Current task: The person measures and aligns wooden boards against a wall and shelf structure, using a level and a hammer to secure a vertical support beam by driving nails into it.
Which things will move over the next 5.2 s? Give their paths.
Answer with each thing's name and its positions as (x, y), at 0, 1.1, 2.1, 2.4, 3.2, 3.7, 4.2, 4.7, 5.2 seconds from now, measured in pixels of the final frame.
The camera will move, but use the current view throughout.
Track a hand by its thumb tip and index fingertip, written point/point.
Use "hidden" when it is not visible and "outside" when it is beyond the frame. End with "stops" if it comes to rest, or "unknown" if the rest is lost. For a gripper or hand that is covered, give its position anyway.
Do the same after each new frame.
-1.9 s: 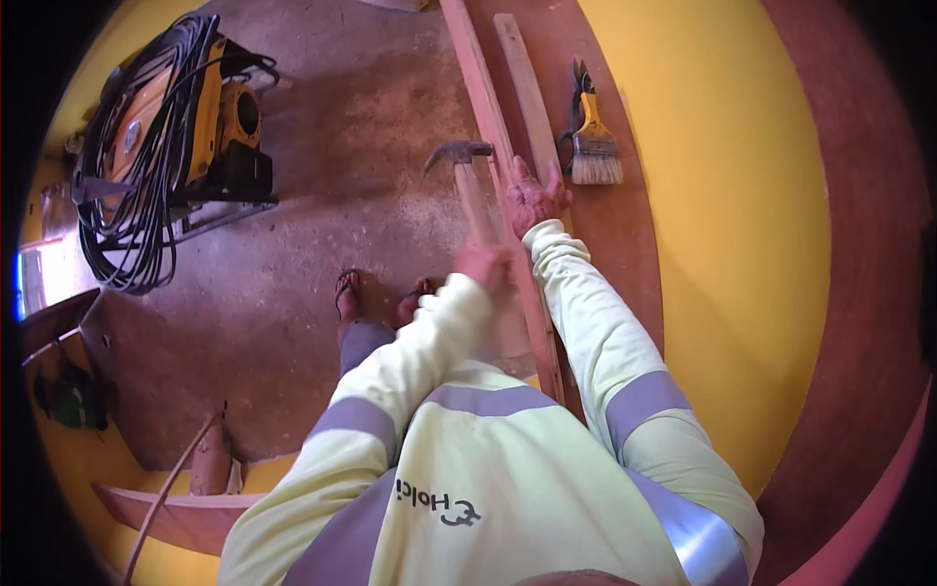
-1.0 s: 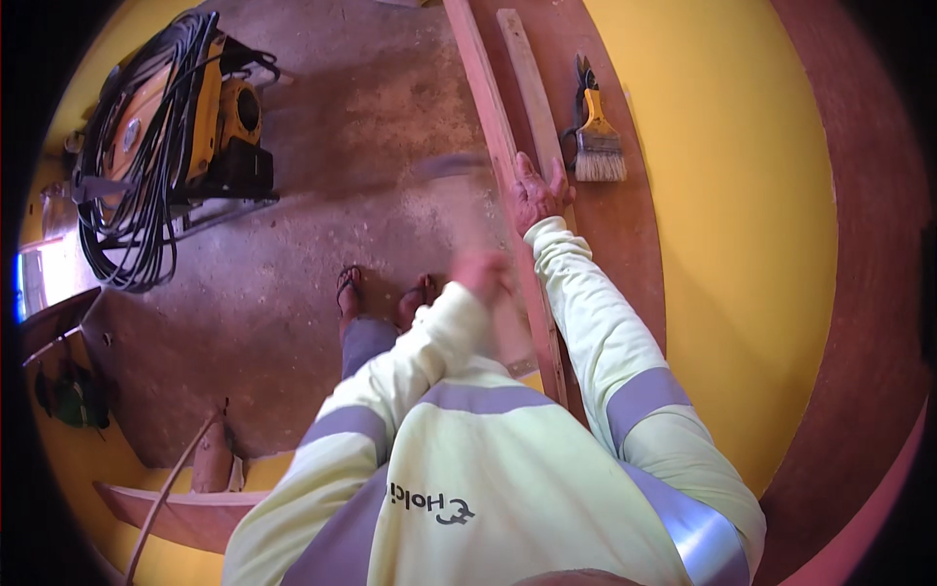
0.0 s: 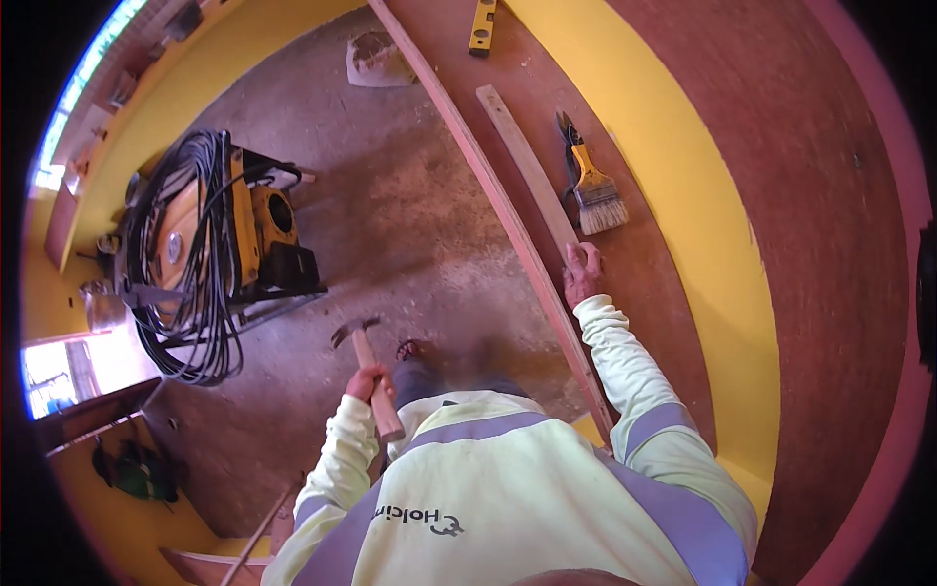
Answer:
claw hammer with wooden handle: (370, 371) (273, 262) (365, 246) (379, 272) (342, 289) (346, 268) (326, 225) (307, 182) (296, 157)
left hand: (383, 365)/(384, 376) (271, 281)/(269, 284) (340, 254)/(336, 252) (346, 284)/(342, 281) (329, 315)/(321, 305) (332, 298)/(325, 289) (311, 239)/(311, 235) (291, 214)/(297, 210) (292, 177)/(288, 176)
right hand: (570, 269)/(572, 242) (461, 167)/(480, 148) (570, 400)/(571, 396) (587, 402)/(583, 392) (594, 324)/(616, 309) (601, 312)/(628, 300) (503, 254)/(544, 233) (516, 287)/(559, 254) (487, 174)/(515, 147)

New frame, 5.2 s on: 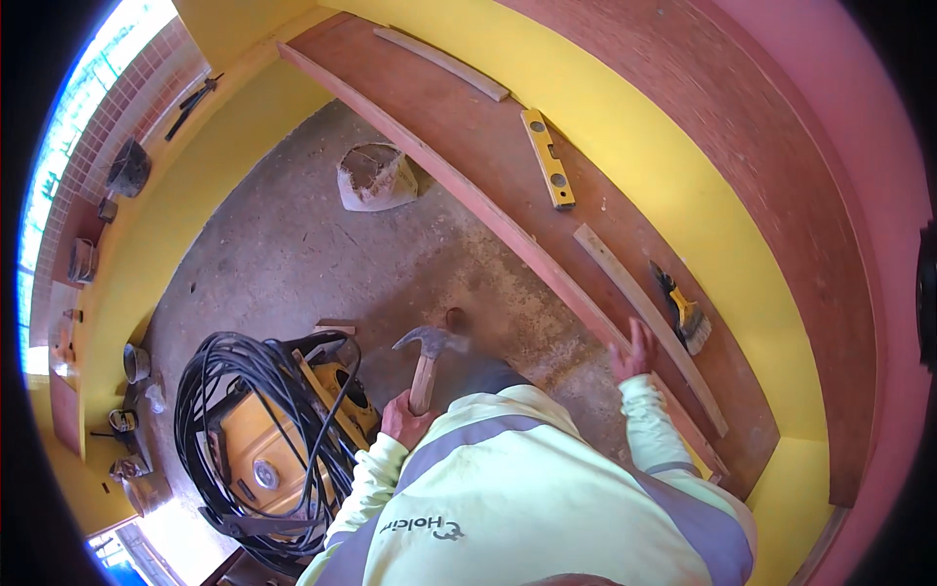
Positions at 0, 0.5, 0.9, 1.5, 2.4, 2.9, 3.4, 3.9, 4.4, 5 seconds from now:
claw hammer with wooden handle: (422, 384) (349, 319) (328, 294) (252, 243) (242, 209) (217, 222) (236, 244) (231, 243) (235, 237) (222, 239)
short wooden batten: (444, 62) (444, 62) (444, 62) (444, 62) (444, 62) (453, 69) (454, 69) (438, 70) (391, 58) (254, 35)
left hand: (438, 412)/(421, 404) (372, 338)/(361, 341) (340, 308)/(336, 315) (258, 255)/(256, 261) (243, 217)/(235, 226) (216, 226)/(213, 236) (233, 250)/(232, 261) (224, 248)/(224, 258) (229, 243)/(229, 252) (221, 242)/(220, 253)
right hand: (614, 346)/(635, 318) (480, 180)/(489, 153) (455, 192)/(467, 176) (414, 151)/(431, 128) (371, 107)/(385, 93) (446, 81)/(464, 63) (445, 81)/(467, 68) (432, 76)/(444, 64) (398, 67)/(396, 51) (259, 44)/(268, 35)

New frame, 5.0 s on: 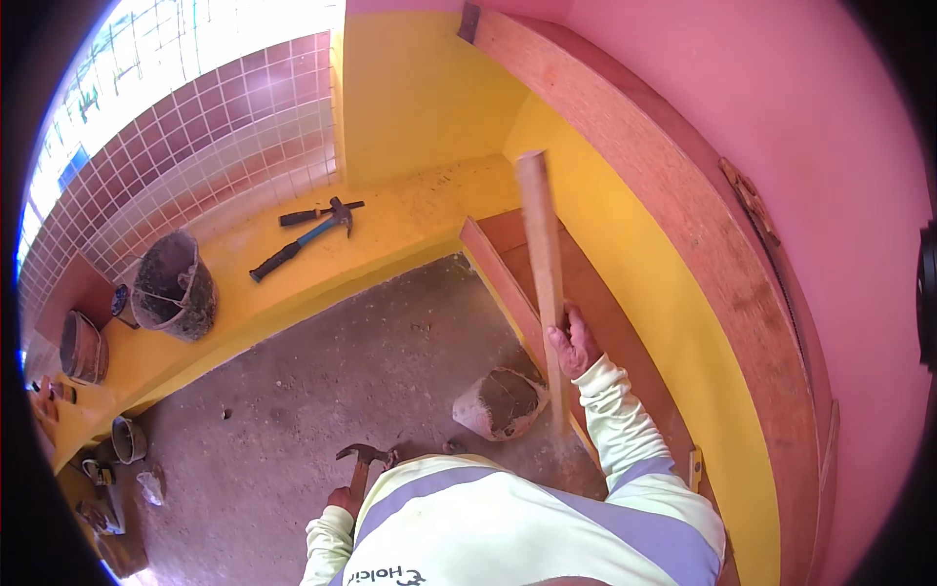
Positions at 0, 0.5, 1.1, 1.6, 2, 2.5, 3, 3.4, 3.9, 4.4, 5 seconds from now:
claw hammer with wooden handle: (357, 483) (337, 461) (334, 361) (330, 301) (336, 272) (342, 266) (340, 266) (343, 268) (342, 269) (336, 268) (331, 271)
short wooden batten: (552, 308) (530, 273) (523, 177) (485, 101) (480, 86) (470, 90) (472, 93) (485, 97) (468, 73) (451, 76) (458, 81)
left hand: (364, 495)/(352, 497) (340, 472)/(333, 476) (339, 384)/(325, 380) (330, 319)/(321, 317) (325, 289)/(321, 278) (340, 280)/(331, 271) (335, 279)/(331, 264) (336, 283)/(326, 275) (335, 286)/(330, 271) (319, 291)/(316, 271) (311, 295)/(305, 277)
right hand: (553, 329)/(557, 305) (539, 277)/(530, 254) (502, 190)/(507, 180) (467, 121)/(502, 96) (473, 86)/(498, 84) (455, 100)/(481, 91) (458, 103)/(478, 94) (471, 110)/(487, 102) (457, 81)/(480, 76) (443, 71)/(471, 66) (451, 81)/(475, 77)

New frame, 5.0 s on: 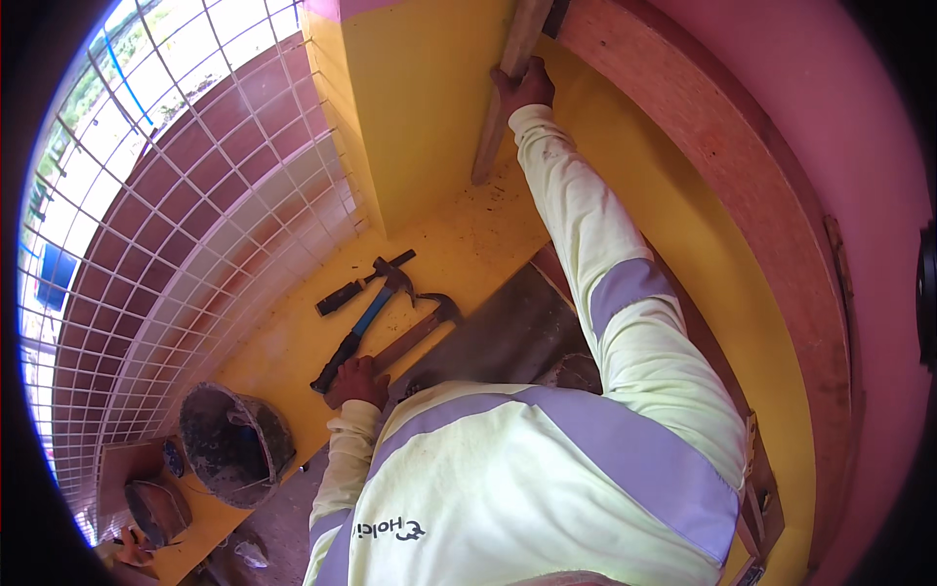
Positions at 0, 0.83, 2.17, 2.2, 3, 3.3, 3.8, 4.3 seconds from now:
short wooden batten: (507, 76) (509, 78) (562, 133) (568, 135) (593, 155) stops
right hand: (493, 74)/(525, 64) (493, 84)/(524, 76) (551, 128)/(575, 113) (557, 134)/(581, 118) (583, 155)/(612, 145) stops

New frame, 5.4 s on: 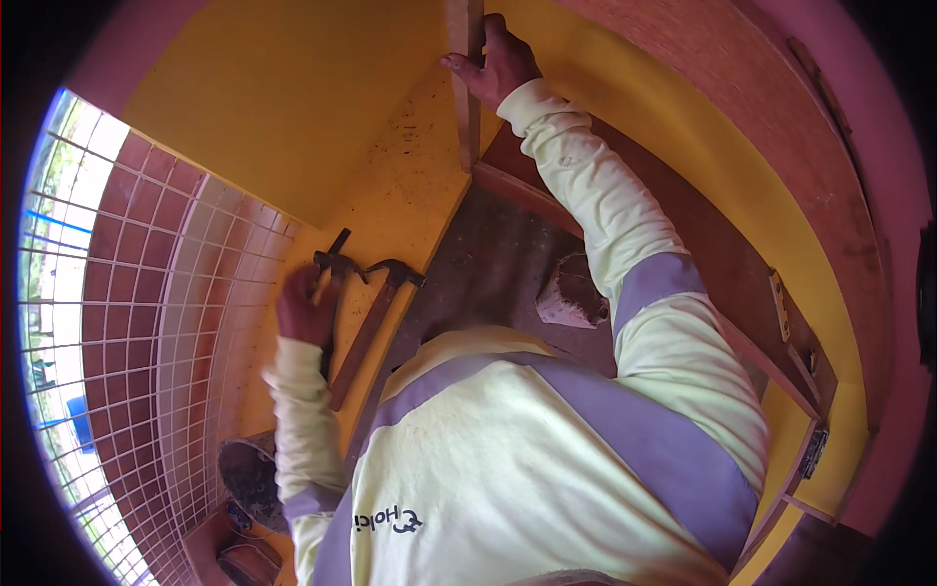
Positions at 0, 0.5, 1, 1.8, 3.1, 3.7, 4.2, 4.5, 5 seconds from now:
short wooden batten: (464, 62) (464, 61) (474, 94) (494, 66) (477, 63) (480, 62) (473, 62) (475, 50) (472, 46)
left hand: (335, 283)/(316, 269) outside outside outside outside outside outside outside outside
right hand: (448, 61)/(485, 37) (449, 60)/(481, 36) (469, 106)/(461, 78) (492, 98)/(491, 70) (481, 73)/(487, 37) (482, 61)/(490, 37) (479, 65)/(486, 36) stops

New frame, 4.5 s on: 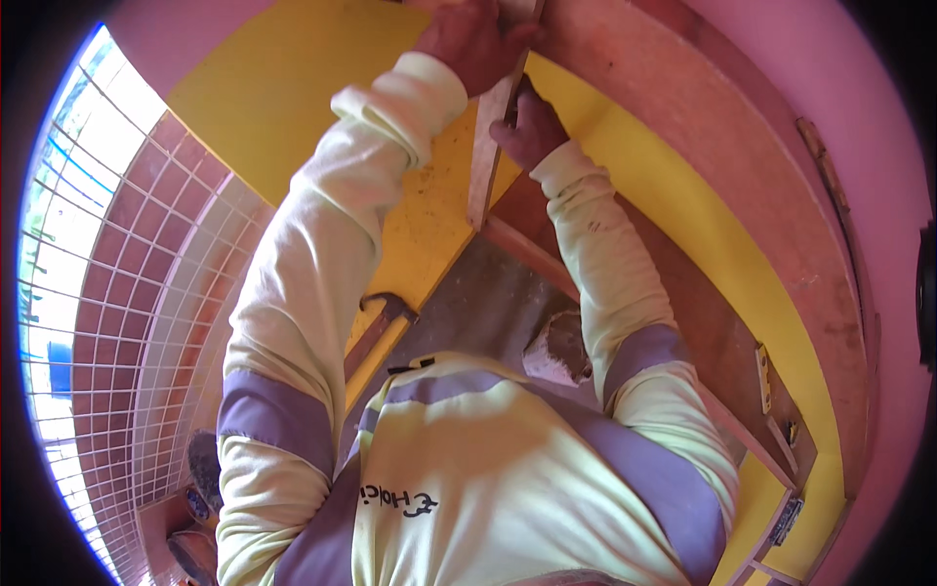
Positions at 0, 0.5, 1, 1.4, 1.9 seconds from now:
left hand: (546, 28)/(494, 26) (529, 35)/(481, 28) (521, 40)/(481, 38) (515, 61)/(484, 46) (411, 305)/(400, 295)
right hand: (497, 123)/(505, 88) (495, 123)/(501, 92) (532, 63)/(550, 21) outside outside

